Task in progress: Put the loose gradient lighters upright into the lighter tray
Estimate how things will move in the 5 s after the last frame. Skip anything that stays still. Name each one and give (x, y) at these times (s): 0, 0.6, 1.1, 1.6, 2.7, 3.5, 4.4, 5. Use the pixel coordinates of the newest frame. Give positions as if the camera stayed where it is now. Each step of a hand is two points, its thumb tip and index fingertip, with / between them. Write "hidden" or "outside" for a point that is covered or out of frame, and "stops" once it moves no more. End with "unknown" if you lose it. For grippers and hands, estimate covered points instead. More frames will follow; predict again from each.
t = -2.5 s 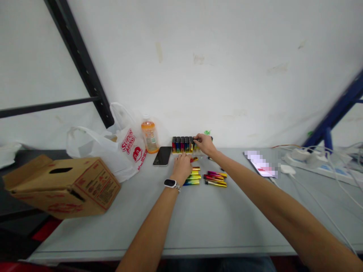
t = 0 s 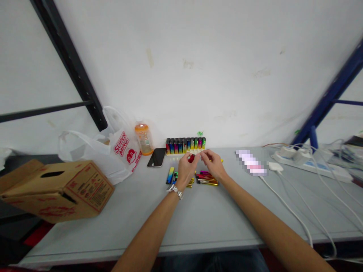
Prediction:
red-gold gradient lighter: (191, 159) (201, 155) (193, 143) (193, 145) hidden hidden hidden hidden
red-gold gradient lighter: (187, 165) (187, 165) (187, 165) (192, 163) (196, 159) (191, 158) (199, 156) (196, 146)
left hand: (197, 154)/(195, 161) (195, 162)/(196, 157) (188, 158)/(190, 159) (187, 163)/(190, 162) (196, 149)/(193, 151) (188, 147)/(194, 162) (195, 152)/(198, 152) (191, 171)/(191, 170)
right hand: (201, 154)/(199, 156) (203, 151)/(203, 149) (195, 143)/(195, 141) (194, 142)/(192, 143) (207, 152)/(204, 152) (204, 155)/(201, 156) (201, 152)/(200, 151) (197, 144)/(196, 142)

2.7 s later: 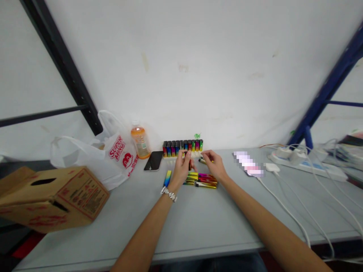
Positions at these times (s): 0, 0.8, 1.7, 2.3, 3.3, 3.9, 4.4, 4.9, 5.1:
red-gold gradient lighter: (191, 162) (187, 161) (195, 159) (193, 148) stops
green-yellow gradient lighter: (193, 174) (193, 174) (193, 174) (188, 173) (185, 156) (184, 159) (186, 160) (192, 161) (197, 157)
left hand: (192, 152)/(190, 154) (184, 150)/(190, 165) (192, 155)/(195, 155) (189, 174)/(189, 173) (187, 150)/(186, 154) (182, 151)/(186, 164) (183, 151)/(187, 166) unknown
right hand: (204, 154)/(201, 155) (201, 158)/(198, 159) (197, 155)/(197, 154) (194, 146)/(193, 145) (202, 151)/(200, 150) (198, 159)/(196, 163) (198, 159)/(197, 164) (194, 159)/(198, 160) (196, 157)/(198, 159)

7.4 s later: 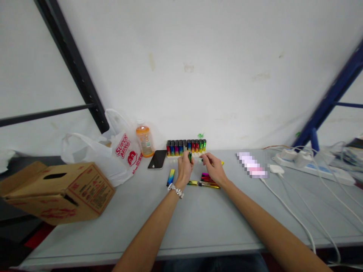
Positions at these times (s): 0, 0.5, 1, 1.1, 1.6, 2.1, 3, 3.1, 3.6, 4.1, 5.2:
green-yellow gradient lighter: (190, 157) (191, 158) (200, 164) (199, 159) (206, 155) (205, 145) stops
blue-yellow gradient lighter: (192, 183) (192, 183) (192, 183) (192, 183) (192, 183) (192, 167) (189, 155) (188, 157) (190, 158) (188, 159) (194, 163)
right hand: (204, 156)/(200, 160) (203, 155)/(200, 161) (199, 157)/(199, 160) (199, 158)/(200, 157) (209, 153)/(209, 151) (208, 147)/(205, 145) (204, 146)/(203, 141) (204, 147)/(202, 145) (202, 156)/(199, 158) (201, 156)/(198, 160) (195, 158)/(197, 157)

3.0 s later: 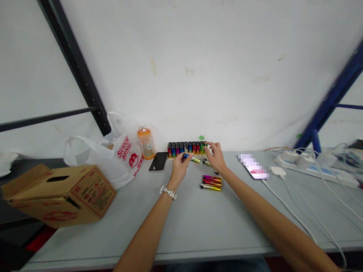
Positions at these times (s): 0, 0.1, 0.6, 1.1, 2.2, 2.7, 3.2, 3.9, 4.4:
blue-yellow gradient lighter: (191, 158) (190, 160) (191, 161) (189, 162) (195, 165) (191, 150) stops
silver-gold gradient lighter: (211, 187) (211, 187) (211, 187) (211, 187) (211, 187) (211, 187) (212, 188) (195, 171) (194, 163)
left hand: (193, 154)/(191, 157) (191, 153)/(192, 157) (197, 156)/(197, 164) (194, 157)/(193, 168) (190, 158)/(193, 163) (203, 188)/(201, 185) (207, 191)/(206, 187) (195, 165)/(192, 165) (192, 154)/(198, 159)
right hand: (205, 148)/(204, 143) (205, 150)/(203, 148) (202, 158)/(200, 160) (202, 159)/(199, 163) (196, 161)/(198, 160) (194, 151)/(193, 150) (191, 149)/(189, 148) (209, 155)/(207, 158) (204, 161)/(202, 165)

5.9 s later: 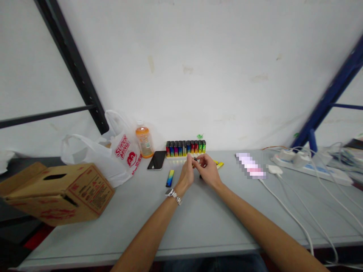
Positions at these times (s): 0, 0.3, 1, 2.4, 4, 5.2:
silver-gold gradient lighter: (195, 162) (200, 159) (193, 150) stops
blue-yellow gradient lighter: (170, 178) (170, 178) (183, 176) (189, 159) (198, 162) (197, 148)
right hand: (193, 161)/(196, 160) (197, 158)/(197, 158) (193, 150)/(191, 148) (204, 155)/(202, 157) (198, 159)/(198, 159) (197, 147)/(195, 146)

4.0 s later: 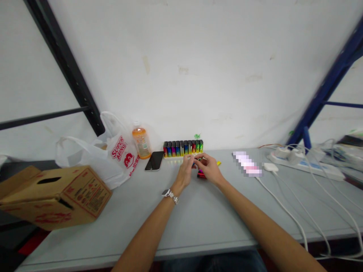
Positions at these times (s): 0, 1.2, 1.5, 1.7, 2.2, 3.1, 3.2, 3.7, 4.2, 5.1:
blue-yellow gradient lighter: (195, 162) (194, 148) stops
red-gold gradient lighter: (202, 176) (206, 177) (200, 174) (194, 170) (184, 161) (183, 161) (183, 161) (187, 161) (197, 161) (198, 148)
left hand: (194, 159)/(193, 156) (198, 180)/(199, 177) (193, 175)/(192, 175) (190, 167)/(188, 171) (183, 151)/(185, 158) (190, 156)/(184, 150) (190, 155)/(184, 150) (192, 159)/(186, 150) (192, 157)/(191, 152) (194, 174)/(198, 173)
right hand: (195, 159)/(196, 159) (194, 147)/(192, 146) (197, 151)/(196, 141) (197, 155)/(196, 150) (199, 159)/(198, 153) (199, 159)/(198, 155) (199, 159)/(198, 155) (200, 159)/(198, 155) (196, 160)/(197, 159) (199, 145)/(197, 145)

